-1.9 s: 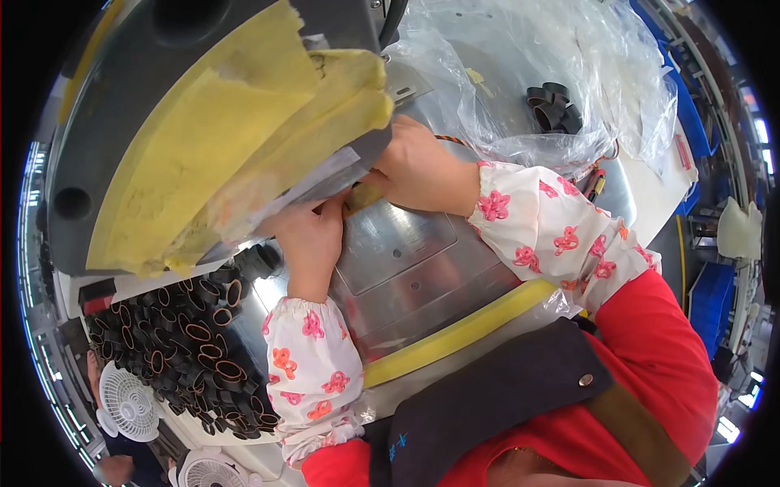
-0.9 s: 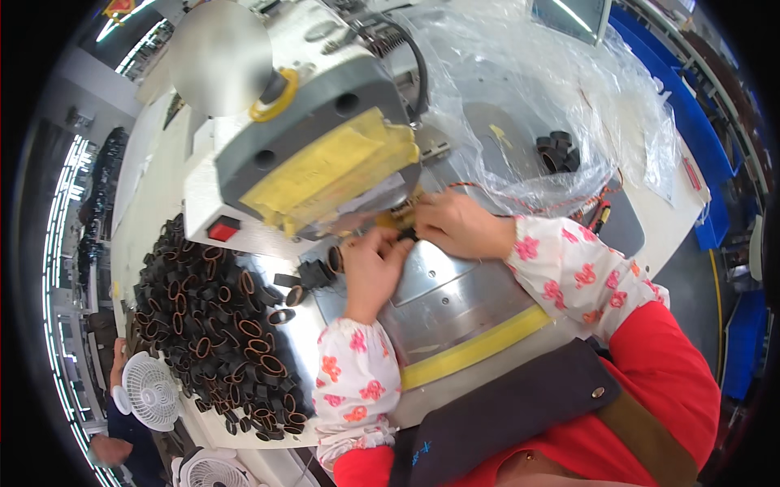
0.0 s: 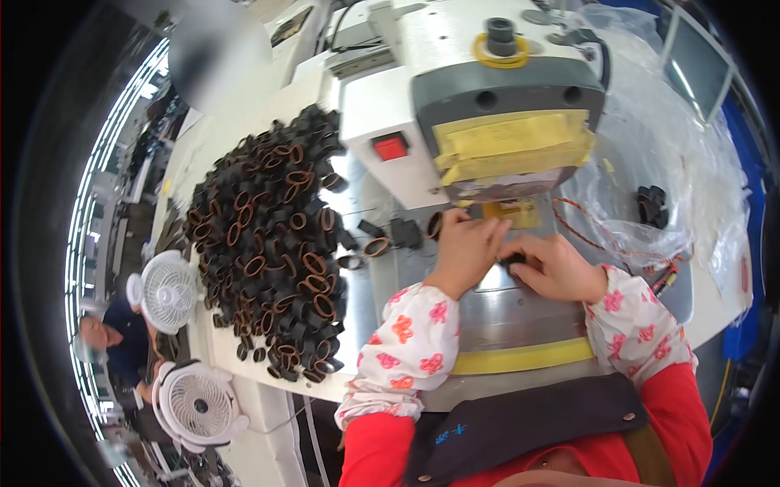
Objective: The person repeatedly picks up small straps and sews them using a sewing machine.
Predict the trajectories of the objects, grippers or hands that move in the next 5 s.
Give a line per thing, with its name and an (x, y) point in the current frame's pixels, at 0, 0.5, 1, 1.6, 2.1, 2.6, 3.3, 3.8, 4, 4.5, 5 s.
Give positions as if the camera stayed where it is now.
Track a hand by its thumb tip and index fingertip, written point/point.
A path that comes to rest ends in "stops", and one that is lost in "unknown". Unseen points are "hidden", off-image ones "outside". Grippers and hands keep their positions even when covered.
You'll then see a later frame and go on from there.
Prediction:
black strap loop: (514, 259) (506, 210) hidden hidden (511, 209) (508, 201) (448, 247) hidden hidden hidden hidden
black strap loop: hidden hidden hidden hidden hidden hidden hidden (654, 181) (597, 169) (524, 219) (509, 218)
left hand: (503, 227)/(499, 229) (501, 223)/(496, 207) (504, 212)/(476, 228) (502, 209)/(488, 211) (495, 210)/(481, 203) (501, 206)/(486, 203) (424, 250)/(415, 230) (489, 211)/(483, 194) (481, 209)/(474, 203) (485, 206)/(480, 206) (504, 228)/(499, 208)
right hand: (518, 270)/(509, 259) (522, 215)/(523, 212) (527, 209)/(529, 208) (529, 203)/(533, 203) (527, 207)/(529, 206) (526, 205)/(530, 202) (479, 255)/(479, 247) (654, 183)/(652, 172) (593, 179)/(591, 165) (531, 222)/(526, 200) (522, 225)/(521, 214)

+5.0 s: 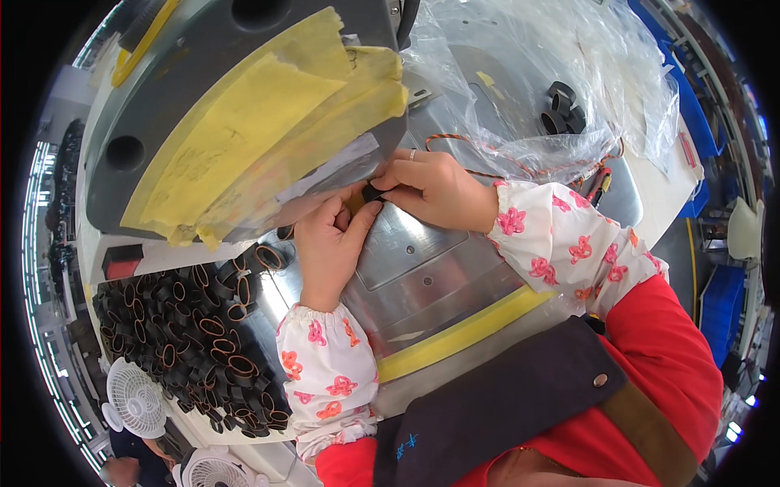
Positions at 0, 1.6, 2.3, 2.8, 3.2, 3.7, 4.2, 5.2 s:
black strap loop: (372, 192) hidden hidden (381, 225) (381, 198) (395, 271) (369, 192) (370, 183)
left hand: (371, 206)/(358, 185) (362, 187)/(344, 184) (368, 181)/(347, 185) (390, 234)/(371, 236) (394, 230)/(389, 228) (384, 206)/(387, 199) (369, 208)/(363, 196) (362, 186)/(341, 209)
right hand: (389, 194)/(382, 184) (380, 170)/(384, 167) (382, 168)/(389, 165) (401, 233)/(404, 219) (382, 208)/(384, 189) (412, 285)/(403, 285) (387, 194)/(384, 186) (391, 172)/(378, 157)

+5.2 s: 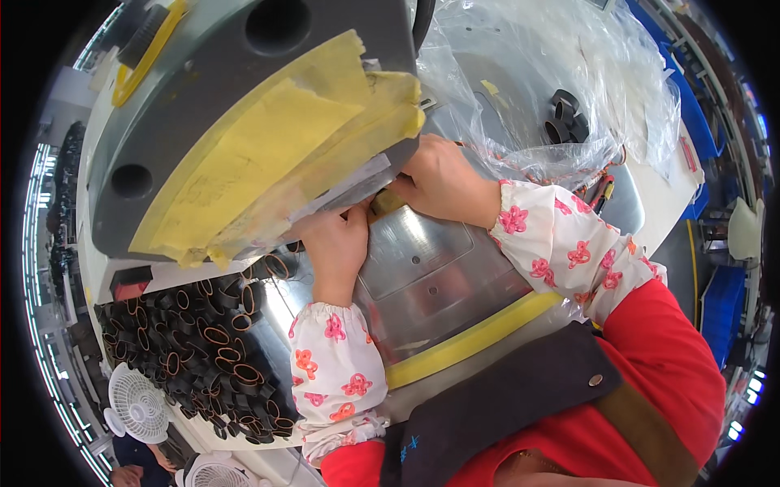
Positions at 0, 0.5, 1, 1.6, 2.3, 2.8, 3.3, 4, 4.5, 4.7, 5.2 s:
black strap loop: (377, 189) (377, 185) (372, 183) (301, 277) hidden hidden hidden hidden hidden hidden hidden
black strap loop: hidden hidden hidden hidden hidden (444, 138) (393, 208) (393, 200) (382, 198) (381, 203) (374, 191)
left hand: (368, 191)/(347, 215) (365, 192)/(347, 190) (362, 189)/(344, 192) (308, 276)/(296, 266) (351, 193)/(337, 181) (373, 206)/(365, 189) (387, 220)/(378, 197) (385, 216)/(375, 212) (382, 214)/(369, 196) (381, 217)/(366, 200) (372, 200)/(360, 197)
right hand: (398, 178)/(384, 163) (392, 178)/(391, 170) (387, 180)/(392, 176) (333, 272)/(331, 264) (568, 90)/(558, 80) (476, 146)/(466, 140) (413, 222)/(403, 205) (396, 218)/(384, 194) (400, 200)/(397, 190) (403, 209)/(398, 201) (396, 194)/(398, 188)

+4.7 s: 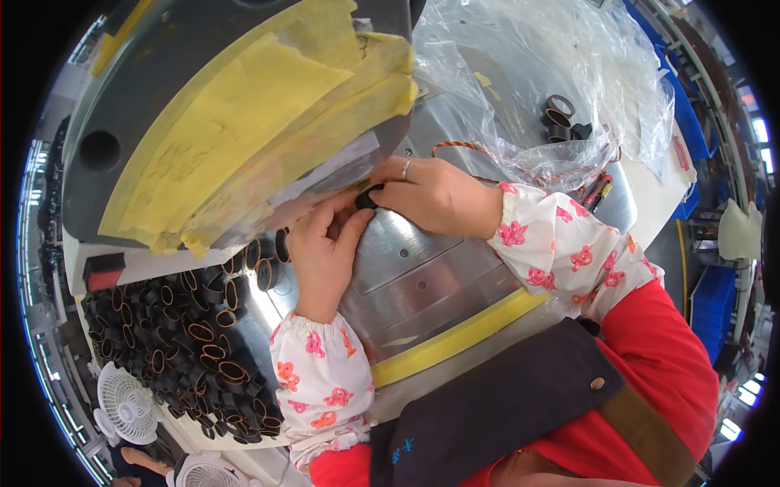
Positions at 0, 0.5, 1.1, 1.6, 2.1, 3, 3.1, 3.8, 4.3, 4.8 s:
black strap loop: (367, 198) (359, 186) (363, 182) (365, 178) (363, 177) (367, 210) (368, 208) (367, 199) hidden hidden
left hand: (367, 213)/(352, 195) (358, 195)/(346, 192) (351, 187)/(332, 178) (354, 183)/(335, 178) (357, 184)/(336, 183) (384, 233)/(369, 233) (387, 230)/(372, 230) (349, 204)/(346, 204) (354, 189)/(339, 206) (358, 185)/(337, 205)
right hand: (390, 204)/(385, 196) (383, 189)/(384, 183) (370, 172)/(375, 170) (377, 164)/(383, 163) (379, 167)/(386, 165) (394, 216)/(395, 200) (390, 212)/(388, 194) (388, 210)/(376, 206) (376, 176)/(382, 174) (377, 174)/(382, 167)

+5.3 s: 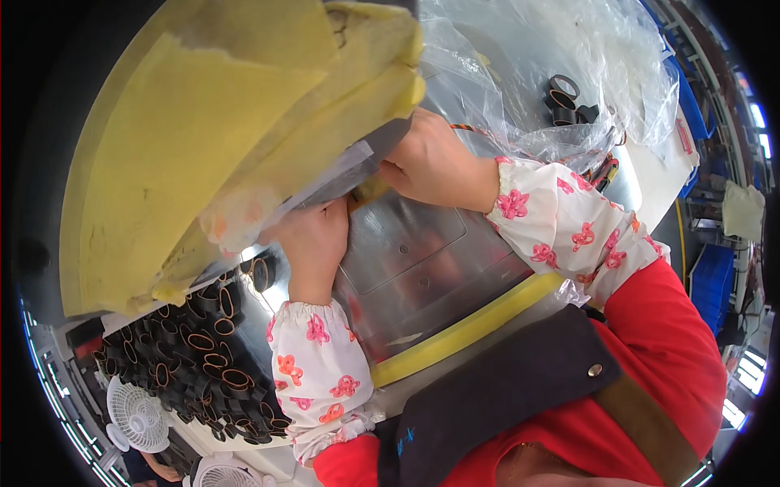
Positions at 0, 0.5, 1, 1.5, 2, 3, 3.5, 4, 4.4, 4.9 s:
black strap loop: hidden hidden (357, 168) (314, 261) (277, 255) stops
black strap loop: (563, 89) (563, 89) (563, 89) (563, 89) (511, 107) (361, 181) (351, 197) (358, 219) (364, 209) (358, 212)
left hand: (349, 179)/(329, 195) (341, 182)/(321, 173) (344, 176)/(326, 176) (307, 254)/(298, 247) (338, 201)/(316, 174) (359, 202)/(344, 185) (367, 200)/(349, 186) (377, 202)/(361, 192) (385, 203)/(367, 200) (391, 209)/(365, 201)
right hand: (372, 160)/(379, 155) (363, 166)/(370, 161) (368, 164)/(374, 155) (335, 246)/(332, 235) (533, 60)/(534, 50) (377, 187)/(365, 167) (375, 204)/(369, 192) (380, 211)/(352, 203) (386, 210)/(367, 198) unknown

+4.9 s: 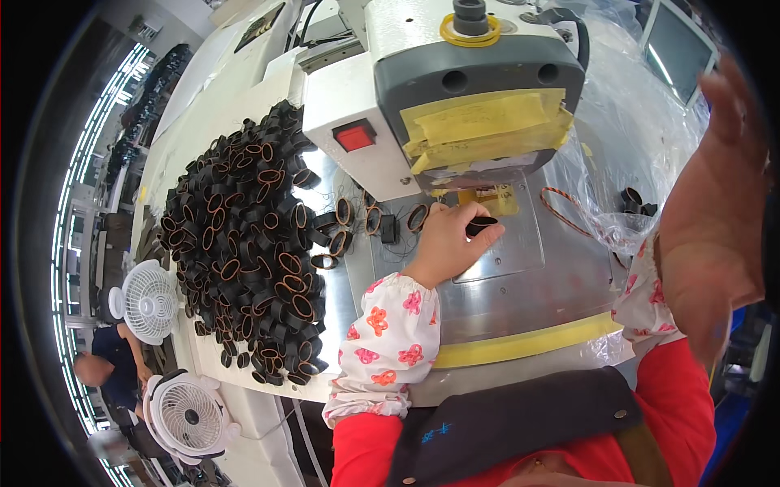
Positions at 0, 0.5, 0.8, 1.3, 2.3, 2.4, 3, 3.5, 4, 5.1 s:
black strap loop: (480, 225) (483, 231) (484, 220) (493, 223) (488, 202) (485, 199) hidden hidden hidden hidden
left hand: (505, 233)/(487, 221) (505, 240)/(489, 228) (505, 229)/(491, 219) (499, 216)/(495, 211) (482, 210)/(475, 198) (478, 205)/(470, 193) (476, 198)/(462, 190) (479, 200)/(461, 190) (476, 200)/(459, 192) (518, 230)/(502, 226)

